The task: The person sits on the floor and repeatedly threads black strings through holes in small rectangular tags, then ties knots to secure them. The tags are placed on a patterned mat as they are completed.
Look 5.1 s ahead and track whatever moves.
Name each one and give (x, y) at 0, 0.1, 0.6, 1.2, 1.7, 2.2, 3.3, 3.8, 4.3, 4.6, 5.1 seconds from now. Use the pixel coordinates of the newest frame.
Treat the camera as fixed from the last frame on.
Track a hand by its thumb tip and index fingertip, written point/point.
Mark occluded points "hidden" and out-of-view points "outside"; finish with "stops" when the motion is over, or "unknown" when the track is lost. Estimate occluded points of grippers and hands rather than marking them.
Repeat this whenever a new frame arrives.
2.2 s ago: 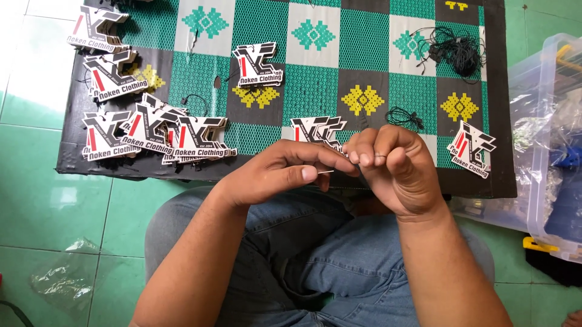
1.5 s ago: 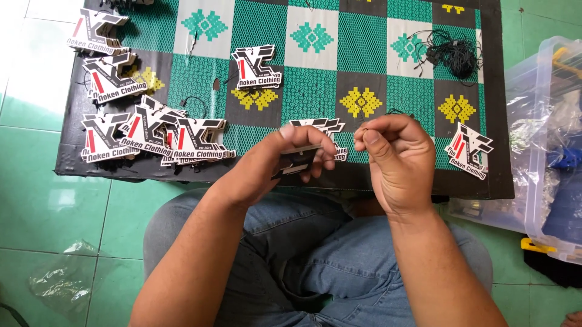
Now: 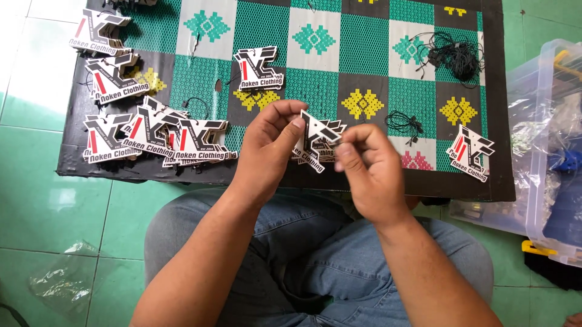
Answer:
Noken Clothing logo tag: (315, 141) (317, 140) (329, 130) (340, 133) (342, 134) (342, 139) (322, 133) (324, 125) (334, 131) (332, 128) (310, 117)
thin black string: (338, 142) (344, 136) (343, 137) (340, 139) (337, 147) (331, 143) (349, 134) (315, 141) (317, 147) (315, 146) (314, 142)
left hand: (300, 118)/(304, 106) (299, 119)/(300, 106) (320, 135)/(311, 131) (330, 142)/(322, 141) (334, 142)/(326, 146) (330, 145)/(326, 144) (309, 134)/(313, 126) (305, 123)/(304, 126) (312, 130)/(307, 134) (310, 128)/(305, 130) (294, 116)/(301, 105)
right hand: (344, 143)/(342, 141) (355, 139)/(351, 136) (351, 136)/(351, 137) (351, 134)/(350, 135) (344, 141)/(344, 141) (340, 137)/(355, 120) (361, 131)/(363, 136) (324, 155)/(321, 160) (321, 156)/(310, 157) (324, 158)/(312, 164) (343, 150)/(327, 151)

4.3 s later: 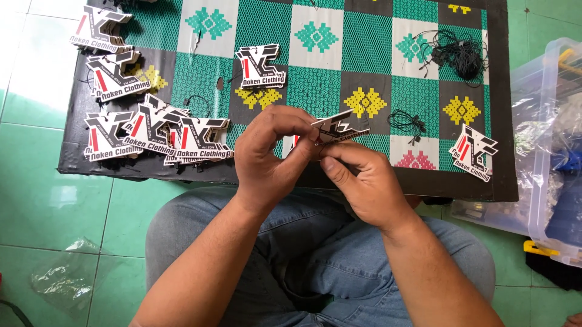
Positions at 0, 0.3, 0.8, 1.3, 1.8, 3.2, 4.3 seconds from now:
Noken Clothing logo tag: (336, 130) (335, 127) (313, 115) (323, 130) (310, 142) (260, 61) (263, 65)
thin black string: (319, 145) (317, 145) (317, 141) (339, 131) (352, 131) hidden hidden
left hand: (314, 128)/(310, 132) (312, 126)/(308, 129) (296, 114)/(304, 103) (300, 125)/(319, 120) (318, 137)/(331, 128) (247, 46)/(251, 44) (230, 183)/(246, 114)
right hand: (324, 155)/(312, 156) (326, 157)/(315, 162) (346, 148)/(329, 150) (366, 136)/(354, 129) (379, 129)/(375, 122) (371, 119)/(365, 111) (292, 186)/(289, 162)

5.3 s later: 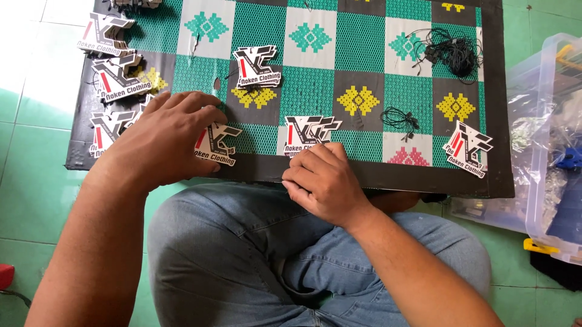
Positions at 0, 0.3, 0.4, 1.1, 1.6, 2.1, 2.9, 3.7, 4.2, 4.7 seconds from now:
Noken Clothing logo tag: (310, 133) (310, 133) (310, 133) (310, 133) (310, 133) (314, 135) (306, 133) (319, 131) (324, 131) (319, 138)
Noken Clothing logo tag: (214, 144) (206, 138) (200, 139) stops
thin black string: hidden hidden hidden (358, 121) (340, 148) (347, 131) (340, 129) (338, 134) stops
left hand: (217, 170)/(227, 121) (212, 166)/(215, 110) (219, 164)/(216, 99) (325, 128)/(332, 123) (337, 154)/(338, 151) (317, 151)/(316, 117) (305, 158)/(289, 116) (321, 142)/(318, 120) (324, 141)/(322, 129) (326, 142)/(330, 134)
right hand: (284, 178)/(288, 181) (286, 177)/(289, 179) (288, 174)/(292, 179) (394, 116)/(404, 117) (363, 133)/(354, 117) (353, 131)/(347, 129) (348, 124)/(343, 130) (344, 128)/(344, 133) (338, 132)/(340, 134) (342, 130)/(337, 121)

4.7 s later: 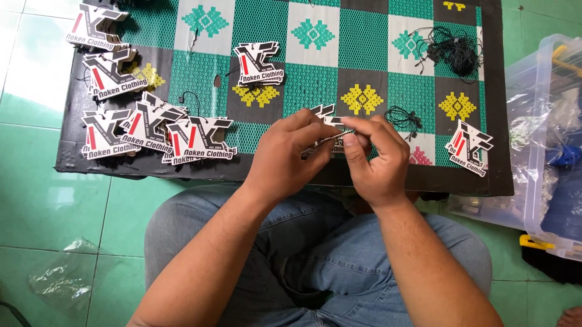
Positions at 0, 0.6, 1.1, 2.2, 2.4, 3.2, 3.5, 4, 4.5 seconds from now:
Noken Clothing logo tag: (329, 138) (324, 139) (322, 127) (329, 126) (329, 126) (336, 124) (332, 122) (317, 115) (330, 121)
thin black string: (344, 134) (336, 133) (346, 125) (322, 141) (322, 141) (328, 137) (326, 135) (330, 130) (345, 126)
left hand: (332, 142)/(337, 134) (326, 139)/(329, 133) (315, 129)/(322, 122) (321, 128)/(324, 117) (321, 127)/(325, 116) (328, 131)/(328, 125) (323, 130)/(324, 124) (308, 117)/(313, 109) (318, 127)/(326, 118)
right hand: (349, 129)/(343, 120) (341, 131)/(340, 128) (356, 122)/(356, 122) (316, 150)/(321, 146) (317, 150)/(322, 147) (322, 145)/(326, 142) (324, 143)/(326, 141) (343, 137)/(341, 139) (364, 125)/(361, 126)

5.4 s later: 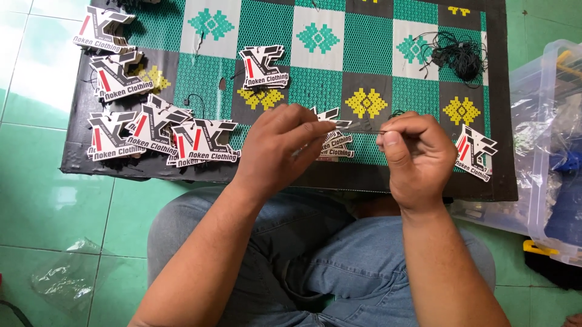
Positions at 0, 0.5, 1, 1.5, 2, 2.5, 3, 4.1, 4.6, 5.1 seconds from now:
Noken Clothing logo tag: (314, 143) (346, 158) (333, 135) (256, 61) (259, 61) stops
Noken Clothing logo tag: (324, 118) (324, 118) (324, 118) (324, 118) (324, 118) (316, 133) (332, 122) (324, 127) stops
thin black string: (358, 132) (354, 148) hidden hidden hidden (236, 74) stops
thin black string: hidden hidden hidden hidden hidden hidden (419, 124) (415, 132) (440, 102) (455, 98)
left hand: (323, 130)/(333, 128) (339, 158)/(347, 156) (320, 132)/(324, 126) (251, 51)/(253, 46) (251, 49)/(246, 29) (309, 154)/(287, 117) (309, 115)/(305, 101) (313, 120)/(308, 111) stops
right hand: (388, 128)/(384, 133) (369, 132)/(368, 127) (329, 156)/(330, 153) (375, 119)/(367, 118) (373, 119)/(368, 117) (435, 102)/(430, 93) (427, 125)/(427, 120) (424, 133)/(421, 140) (455, 103)/(466, 101) (466, 93)/(464, 97)

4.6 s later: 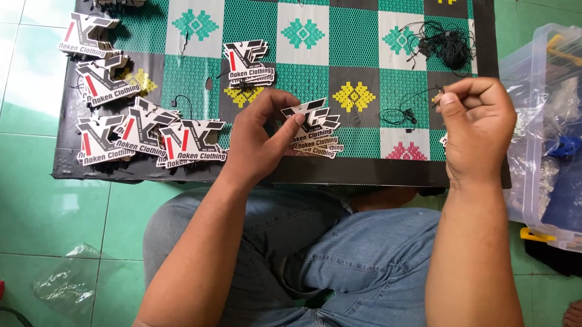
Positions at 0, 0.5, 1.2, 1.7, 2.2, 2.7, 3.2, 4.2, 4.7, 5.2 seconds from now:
Noken Clothing logo tag: (309, 123) (309, 123) (330, 124) (332, 131) (325, 139) (317, 142) (317, 120) (321, 122) (323, 122) (313, 112)
thin black string: (427, 93) (442, 88) (337, 130) (334, 132) (336, 125) (340, 135) (328, 134) (316, 145) (314, 143) (317, 138)
left hand: (300, 116)/(295, 107) (300, 116)/(295, 107) (321, 129)/(321, 129) (329, 133)/(329, 131) (328, 138)/(331, 113) (326, 135)/(333, 116) (311, 122)/(313, 110) (310, 128)/(300, 117) (314, 131)/(303, 121) (305, 122)/(298, 115)
right hand: (442, 93)/(452, 90) (453, 83)/(451, 86) (343, 130)/(351, 124) (343, 129)/(349, 127) (337, 132)/(339, 122) (346, 132)/(348, 133) (349, 137)/(348, 134) (322, 147)/(319, 145) (308, 155)/(307, 153) (325, 148)/(324, 146)

